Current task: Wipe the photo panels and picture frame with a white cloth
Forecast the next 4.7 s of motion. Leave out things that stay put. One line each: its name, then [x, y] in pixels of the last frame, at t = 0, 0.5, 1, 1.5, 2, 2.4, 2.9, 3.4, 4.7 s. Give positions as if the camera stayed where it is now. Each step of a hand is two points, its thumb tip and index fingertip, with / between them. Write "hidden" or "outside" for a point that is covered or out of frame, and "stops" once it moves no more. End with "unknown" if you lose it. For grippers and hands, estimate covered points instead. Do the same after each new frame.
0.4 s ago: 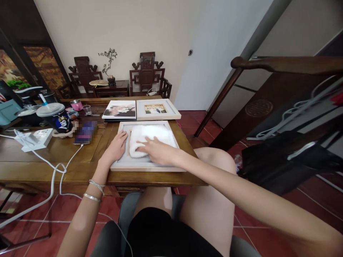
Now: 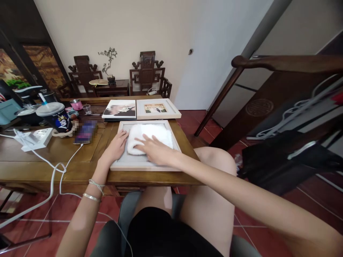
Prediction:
folded white cloth: [150, 138] [143, 132] [153, 149] [147, 152] [171, 151] [151, 153] [167, 151] [191, 156] [185, 138]
right hand: [151, 152]/[133, 147] [136, 143]/[125, 141] [149, 162]/[137, 163] [145, 165]/[131, 164] [168, 162]/[155, 166] [149, 166]/[136, 168] [168, 167]/[153, 169] [186, 175]/[165, 170] [183, 149]/[170, 148]

